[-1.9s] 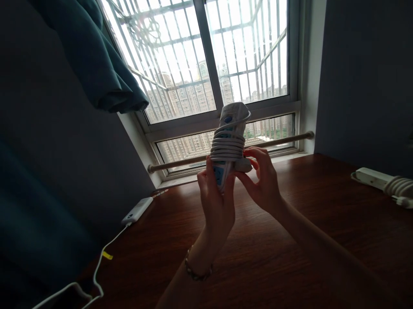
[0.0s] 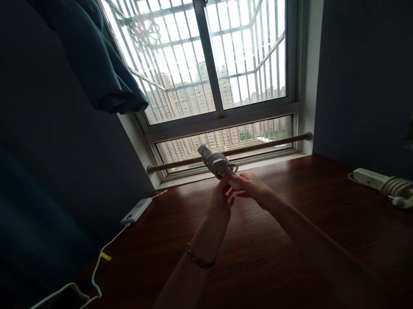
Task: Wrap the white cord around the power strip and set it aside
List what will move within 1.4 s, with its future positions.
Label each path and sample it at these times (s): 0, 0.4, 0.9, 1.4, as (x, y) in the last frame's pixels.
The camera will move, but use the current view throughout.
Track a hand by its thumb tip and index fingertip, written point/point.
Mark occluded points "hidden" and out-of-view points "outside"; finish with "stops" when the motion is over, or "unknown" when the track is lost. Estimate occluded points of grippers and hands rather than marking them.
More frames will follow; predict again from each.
white power strip with wrapped cord: (219, 166) (226, 165) (257, 171) (355, 186)
left hand: (229, 173)/(231, 177) (229, 174)/(232, 180) (246, 208)/(246, 203) (262, 257)/(267, 239)
right hand: (229, 174)/(230, 180) (231, 178)/(230, 186) (267, 187)/(274, 185) (382, 206)/(383, 193)

